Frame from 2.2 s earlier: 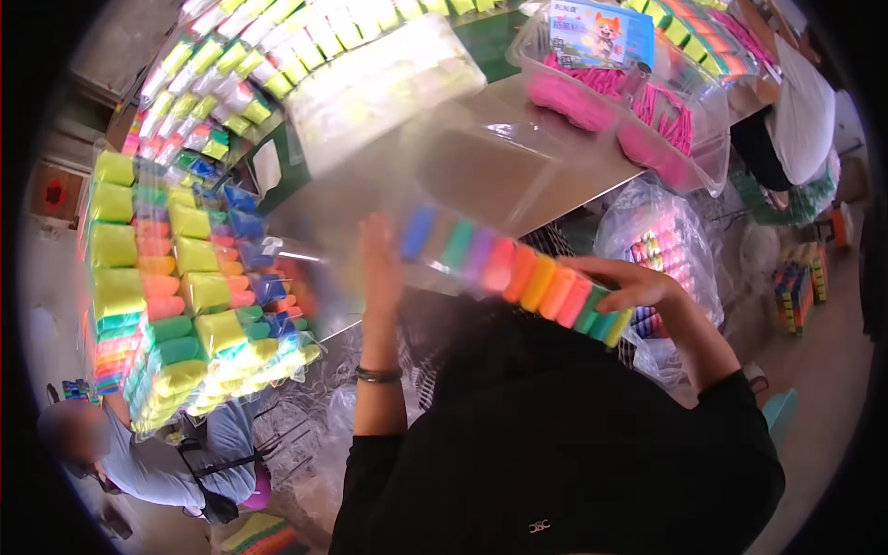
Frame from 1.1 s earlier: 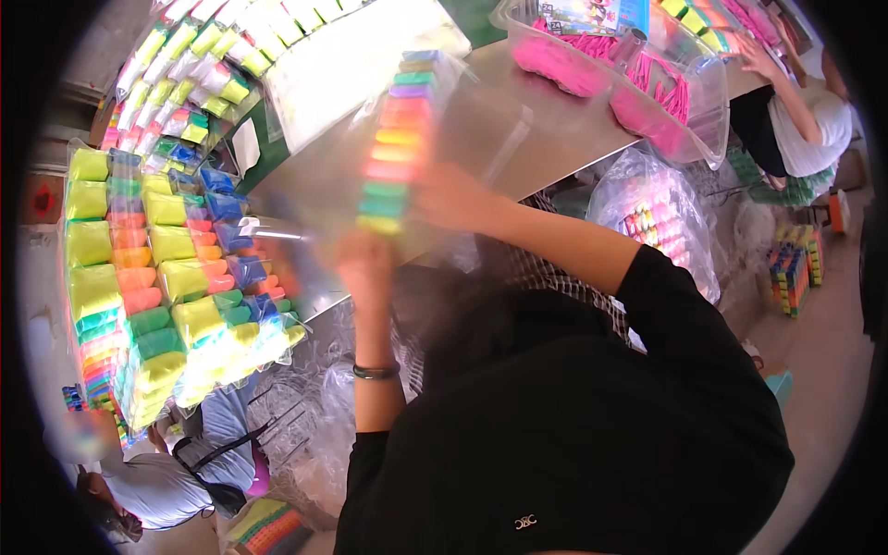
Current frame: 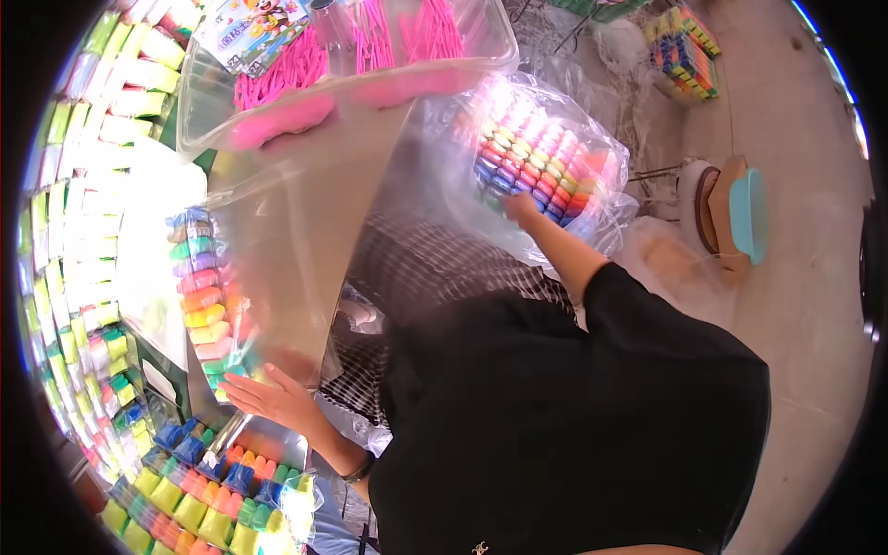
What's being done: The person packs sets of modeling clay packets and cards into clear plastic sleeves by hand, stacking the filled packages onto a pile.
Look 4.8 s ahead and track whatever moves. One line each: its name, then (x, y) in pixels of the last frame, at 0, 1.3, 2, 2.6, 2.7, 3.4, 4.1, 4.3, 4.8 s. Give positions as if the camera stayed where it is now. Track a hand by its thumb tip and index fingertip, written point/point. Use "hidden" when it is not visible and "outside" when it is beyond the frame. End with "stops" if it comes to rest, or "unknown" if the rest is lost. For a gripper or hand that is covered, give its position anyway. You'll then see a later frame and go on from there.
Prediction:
strip of clay packets, blue to lime: (205, 302) (205, 302) (205, 302) (205, 302) (205, 302) (222, 316) (219, 298) stops
strip of clay packets, green to white: hidden (583, 229) (251, 306) (237, 289) (234, 295) (258, 329) (256, 308) stops
clear plastic sleeve: (264, 284) (264, 284) (242, 293) (242, 303) (241, 307) (256, 329) (254, 305) stops
blue cartoon label card: (254, 28) (254, 28) (254, 28) (254, 28) (254, 28) (254, 28) (259, 12) (262, 6) (316, 328)
left hand: (263, 366)/(225, 374) (269, 395)/(224, 387) (276, 386)/(233, 382) (287, 379)/(285, 387) (284, 383)/(284, 392) (256, 382)/(214, 371) (272, 349)/(221, 329) unknown
right hand: (498, 192)/(504, 198) (656, 143)/(625, 35) (295, 367)/(255, 300) (302, 364)/(279, 324) (303, 366)/(284, 333) (300, 298)/(298, 289) outside outside (354, 316)/(342, 315)

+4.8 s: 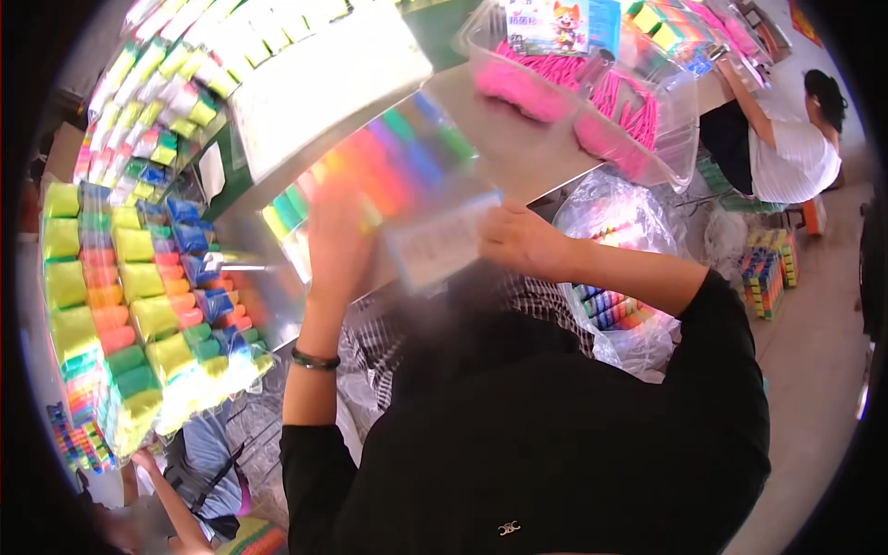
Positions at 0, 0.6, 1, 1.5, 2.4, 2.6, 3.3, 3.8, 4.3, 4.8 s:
strip of clay packets, blue to lime: (354, 161) (349, 159) (354, 157) (364, 143) (364, 143) (364, 143) (364, 143) (364, 143) (364, 143) (351, 131)
strip of clay packets, green to white: (384, 191) (383, 186) (386, 188) (393, 179) (393, 179) (393, 179) (393, 179) (393, 179) (393, 179) (378, 163)
clear plastic sleeve: (384, 190) (383, 189) (386, 188) (390, 176) (390, 176) (390, 176) (390, 176) (390, 176) (390, 176) (377, 161)
blue cartoon label card: (447, 241) (393, 186) hidden hidden hidden hidden hidden hidden hidden hidden
small bunch of pink clay tools: hidden hidden hidden hidden hidden (602, 107) (619, 111) (508, 58) (429, 202) (392, 187)
left hand: (370, 228)/(354, 176) (366, 220)/(352, 165) (370, 223)/(358, 165) (381, 220)/(366, 167) (387, 216)/(371, 168) unknown
right hand: (497, 254)/(492, 245) (395, 255)/(387, 254) (379, 244)/(369, 240) (463, 208)/(449, 210) (622, 87)/(624, 96) (596, 108)/(593, 108) (609, 111)/(617, 125) (519, 68)/(519, 58) (442, 208)/(442, 195) (400, 213)/(397, 205)

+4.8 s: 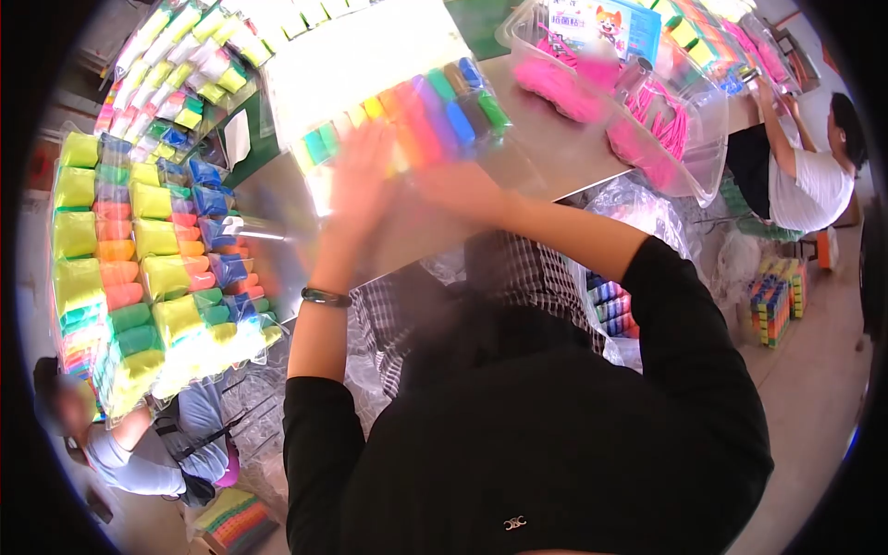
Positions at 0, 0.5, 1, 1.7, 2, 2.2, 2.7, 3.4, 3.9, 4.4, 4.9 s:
strip of clay packets, blue to lime: (388, 108) (385, 114) (385, 114) (385, 114) (385, 114) (385, 114) (385, 114) (388, 110) (393, 145) (406, 166) (432, 235)
strip of clay packets, green to white: (413, 143) (405, 151) (405, 151) (405, 151) (405, 151) (405, 151) (405, 151) (406, 149) (410, 180) (418, 187) (427, 195)
clear plastic sleeve: (412, 142) (404, 143) (402, 142) (401, 143) (401, 144) (401, 144) (394, 147) (398, 136) (399, 160) (406, 172) (431, 218)
small bunch of pink clay tools: (423, 169) hidden hidden (391, 190) (391, 190) (391, 190) (391, 190) (402, 182) (387, 207) hidden hidden
left hand: (393, 175)/(391, 124) (392, 171)/(385, 123) (386, 177)/(389, 129) (324, 233)/(313, 220) (321, 223)/(326, 224) (326, 224)/(330, 232) (324, 245)/(319, 255) (360, 190)/(350, 145) (403, 276)/(381, 220) (361, 293)/(349, 246) (332, 246)/(326, 219)
right hand: (429, 196)/(426, 188) (408, 256)/(406, 249) (624, 365)/(622, 362) (362, 233)/(349, 225) (363, 233)/(348, 227) (360, 234)/(345, 231) (362, 229)/(351, 222) (462, 149)/(433, 121) (545, 193)/(532, 163) (493, 169)/(502, 135) (518, 169)/(499, 146)

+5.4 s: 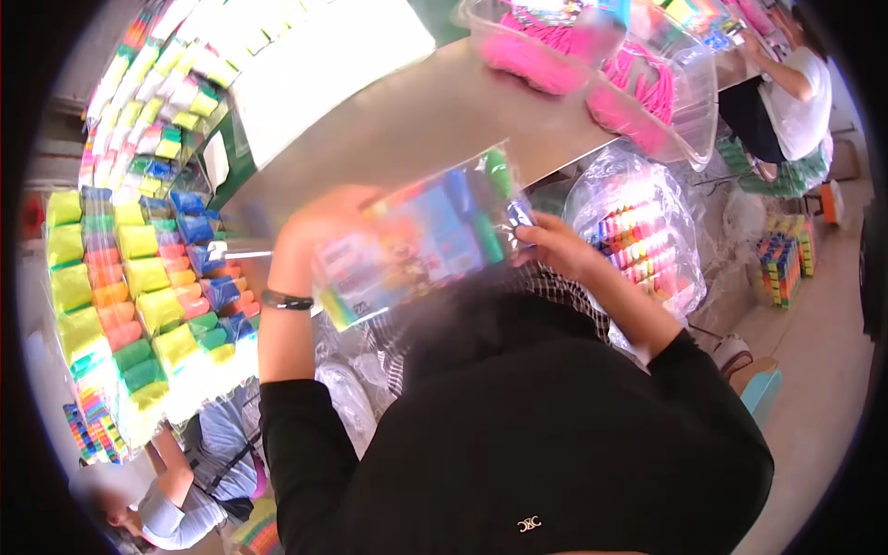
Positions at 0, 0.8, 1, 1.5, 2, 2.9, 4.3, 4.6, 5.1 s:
strip of clay packets, blue to lime: (423, 271) (381, 141) (384, 116) hidden hidden hidden hidden hidden hidden
strip of clay packets, green to white: (409, 222) (411, 187) (397, 178) hidden hidden hidden hidden hidden hidden
clear plastic sleeve: (420, 240) (398, 168) (396, 143) hidden hidden hidden hidden hidden hidden
blue cartoon label card: (416, 243) (239, 116) (190, 82) hidden hidden hidden hidden hidden hidden
clear plastic sleeve: hidden hidden hidden hidden (338, 66) (397, 197) (414, 165) (420, 158) (407, 155)
strip of clay packets, blue to lime: hidden hidden hidden hidden hidden hidden (445, 151) (404, 155) (351, 140)
left hand: (388, 224)/(386, 202) (377, 243)/(324, 212) (359, 243)/(322, 219) (323, 236)/(307, 216) (336, 234)/(316, 216) (338, 211)/(323, 191) (372, 246)/(364, 208) (365, 250)/(353, 225) (363, 251)/(360, 254)
right hand: (524, 222)/(508, 223) (510, 165)/(520, 121) (547, 145)/(511, 83) outside/(159, 10) (311, 81)/(314, 68) (419, 231)/(406, 209) (472, 181)/(476, 149) (422, 254)/(430, 196) (361, 214)/(371, 198)

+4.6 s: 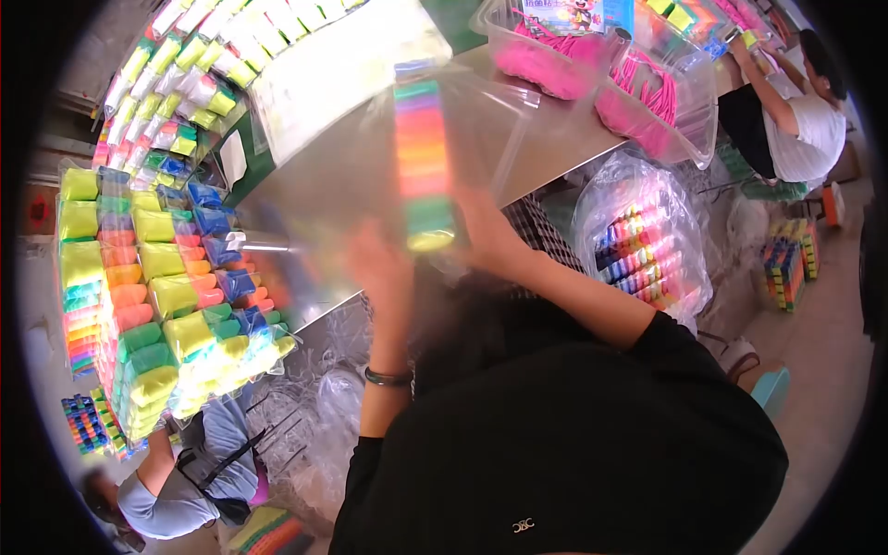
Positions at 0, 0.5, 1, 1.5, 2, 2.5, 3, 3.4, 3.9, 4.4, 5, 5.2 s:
clear plastic sleeve: (437, 160) (424, 157) (417, 164) (415, 152) (415, 152) (415, 152) (416, 157) (415, 152) (413, 149) (386, 188) (421, 156) (421, 156)
strip of clay packets, blue to lime: (422, 157) (369, 143) (364, 134) (364, 134) (364, 134) (364, 134) (364, 134) (364, 134) (364, 134) (348, 157) (393, 126) (393, 126)
strip of clay packets, green to white: hidden hidden hidden hidden (736, 288) (571, 299) (439, 146) (431, 140) (417, 135) (384, 185) (426, 158) (426, 158)
left hand: (385, 245)/(374, 219) (383, 245)/(381, 247) (359, 226)/(340, 195) (366, 221)/(353, 189) (360, 228)/(345, 188) (358, 217)/(342, 184) (400, 232)/(383, 205) (407, 229)/(404, 235) (407, 228)/(403, 229) (332, 279)/(330, 272) (415, 200)/(392, 144) (415, 200)/(394, 144)
right hand: (441, 249)/(451, 192) (381, 211)/(391, 195) (487, 155)/(485, 126) (595, 235)/(599, 245) (769, 278)/(786, 265) (608, 349)/(592, 290) (451, 196)/(476, 160) (429, 232)/(451, 187) (430, 238)/(435, 209) (435, 211)/(436, 209) (534, 52)/(534, 40) outside

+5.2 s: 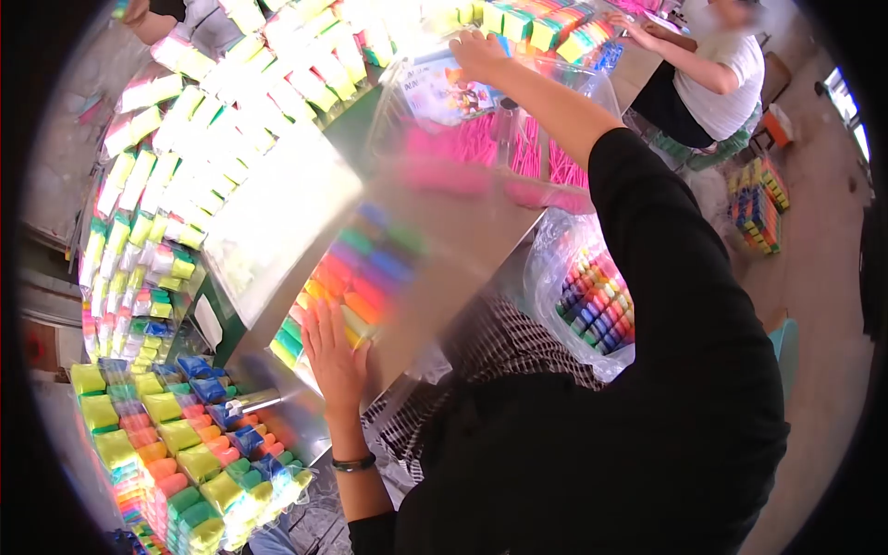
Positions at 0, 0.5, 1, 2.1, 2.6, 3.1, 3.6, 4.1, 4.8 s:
blue cartoon label card: (451, 83) (456, 77) (456, 84) (446, 64) (342, 269) (334, 307) (351, 240) (366, 276) hidden
blue cartoon label card: hidden hidden hidden (453, 71) (371, 251) (455, 72) (459, 88) stops
right hand: (455, 71)/(446, 46) (465, 52)/(458, 49) (462, 63)/(462, 56) (450, 23)/(457, 26) (393, 232)/(394, 223) (467, 37)/(459, 29) (399, 259)/(394, 233) (399, 334)/(393, 330) (362, 330)/(340, 327)

